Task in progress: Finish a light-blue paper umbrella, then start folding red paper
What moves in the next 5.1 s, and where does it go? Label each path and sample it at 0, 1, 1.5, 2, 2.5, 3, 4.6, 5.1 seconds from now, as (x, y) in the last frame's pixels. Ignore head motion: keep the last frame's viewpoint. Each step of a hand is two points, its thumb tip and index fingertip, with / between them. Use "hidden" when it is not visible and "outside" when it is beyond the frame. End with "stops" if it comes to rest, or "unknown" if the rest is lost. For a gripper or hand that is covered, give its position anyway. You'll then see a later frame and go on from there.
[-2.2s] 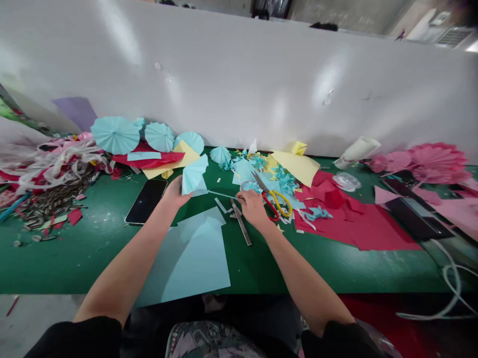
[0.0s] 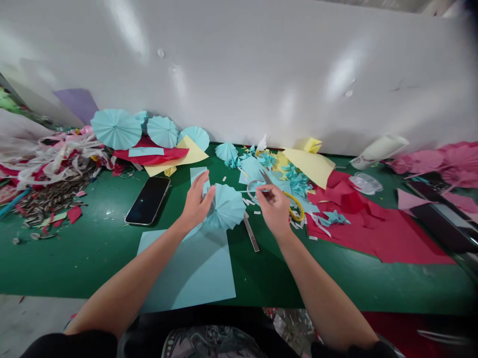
light-blue pleated paper umbrella canopy: (225, 207) (229, 208) (218, 193) (217, 196) (218, 196) hidden (216, 197) (222, 202)
thin light-blue rolled paper stick: (249, 192) (248, 193) (251, 187) (266, 191) (268, 192) (267, 193) (248, 199) (262, 201)
left hand: (214, 187)/(213, 172) (230, 230)/(238, 195) (228, 208)/(224, 175) (204, 188)/(213, 189) (200, 183)/(212, 186) unknown
right hand: (258, 190)/(257, 190) (258, 186)/(260, 194) (267, 183)/(267, 191) (286, 184)/(282, 189) (290, 186)/(286, 189) (288, 188)/(286, 191) (261, 201)/(257, 200) (252, 201)/(249, 202)

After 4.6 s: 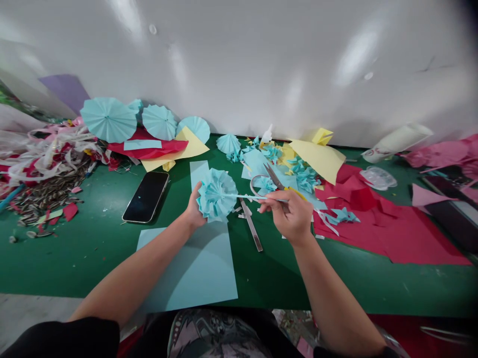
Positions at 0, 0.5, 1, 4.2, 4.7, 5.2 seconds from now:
light-blue pleated paper umbrella canopy: (217, 195) (224, 200) (224, 202) (227, 202) (225, 199) (224, 195)
thin light-blue rolled paper stick: (252, 198) (268, 200) (275, 202) (258, 209) (257, 210) (246, 203)
left hand: (206, 180)/(219, 185) (211, 187)/(224, 190) (207, 186)/(215, 193) (213, 193)/(223, 197) unknown
right hand: (267, 201)/(263, 200) (257, 201)/(253, 202) (265, 200)/(259, 203) (245, 207)/(242, 208) (243, 208)/(241, 210) (249, 206)/(251, 203)

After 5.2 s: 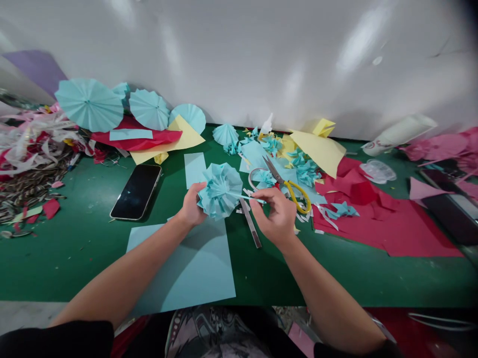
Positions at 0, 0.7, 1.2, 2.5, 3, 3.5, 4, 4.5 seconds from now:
light-blue pleated paper umbrella canopy: (220, 190) (232, 184) (231, 187) (218, 170) (226, 176) (228, 177) stops
thin light-blue rolled paper stick: (244, 198) (250, 184) (247, 190) (212, 172) (220, 176) (223, 178) (225, 179) (229, 182)
left hand: (206, 183)/(213, 188) (208, 177)/(214, 177) (213, 191)/(213, 196) (211, 180)/(216, 189) (218, 183)/(220, 193) (221, 186)/(220, 199) (223, 186)/(223, 197) (224, 189)/(223, 198)
right hand: (248, 201)/(250, 198) (259, 185)/(254, 184) (259, 183)/(254, 183) (252, 188)/(251, 180) (254, 192)/(254, 179) (247, 197)/(243, 199) (251, 193)/(246, 195) (247, 197)/(244, 197)

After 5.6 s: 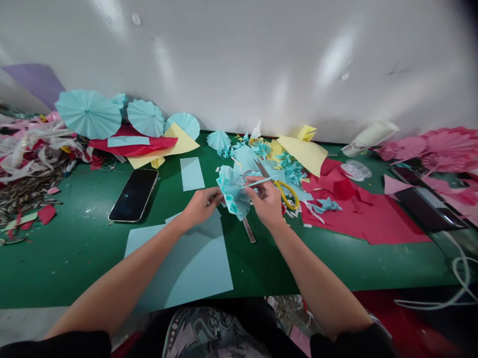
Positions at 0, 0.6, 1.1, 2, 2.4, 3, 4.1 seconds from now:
thin light-blue rolled paper stick: (250, 185) (257, 188) (257, 186) (244, 192) (255, 186) (255, 185) (259, 180)
right hand: (245, 187)/(245, 182) (246, 187)/(246, 189) (244, 189)/(246, 188) (231, 205)/(235, 197) (245, 187)/(246, 183) (248, 184)/(249, 186) (254, 181)/(259, 179)

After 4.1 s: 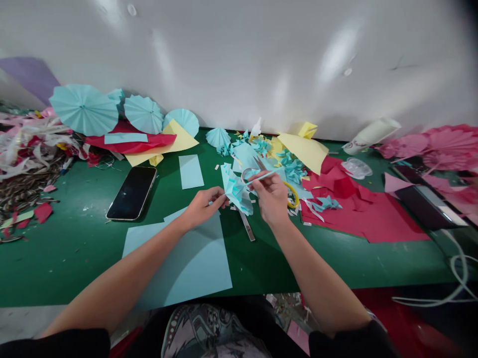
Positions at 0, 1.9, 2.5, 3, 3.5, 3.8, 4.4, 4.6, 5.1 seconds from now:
light-blue pleated paper umbrella canopy: (236, 189) hidden (212, 172) (214, 169) (216, 169) (219, 173) (224, 174) (214, 169) (210, 172)
thin light-blue rolled paper stick: (258, 178) (283, 172) (241, 183) (238, 184) (236, 185) stops
right hand: (254, 179)/(259, 177) (279, 172)/(271, 177) (249, 184)/(243, 183) (250, 185)/(243, 185) (249, 188)/(240, 184) (247, 189)/(241, 187) (246, 193)/(236, 193) (242, 191)/(237, 196) (242, 190)/(237, 198)

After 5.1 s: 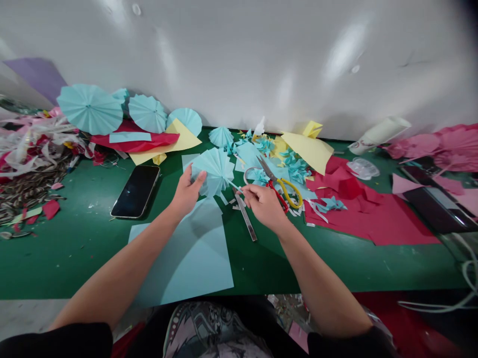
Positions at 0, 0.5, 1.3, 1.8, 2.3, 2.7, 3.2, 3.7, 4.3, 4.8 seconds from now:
light-blue pleated paper umbrella canopy: (213, 171) (212, 172) (216, 174) (222, 182) (225, 181) (226, 181) (225, 181) (220, 172) (213, 166) (214, 167)
thin light-blue rolled paper stick: (238, 187) (239, 187) (238, 187) (239, 196) (241, 198) (249, 206) (239, 197) (238, 189) (237, 184) (238, 183)
left hand: (204, 171)/(204, 167) (206, 171)/(207, 168) (211, 177)/(205, 170) (219, 184)/(218, 182) (222, 187)/(220, 184) (223, 190)/(224, 177) (223, 189)/(218, 187) (216, 182)/(215, 175) (211, 177)/(206, 177) (213, 178)/(209, 177)
right hand: (244, 190)/(239, 198) (245, 191)/(240, 193) (250, 190)/(243, 188) (243, 197)/(239, 199) (241, 195)/(239, 196) (239, 193)/(241, 197) (240, 195)/(241, 197) (244, 190)/(242, 189) stops

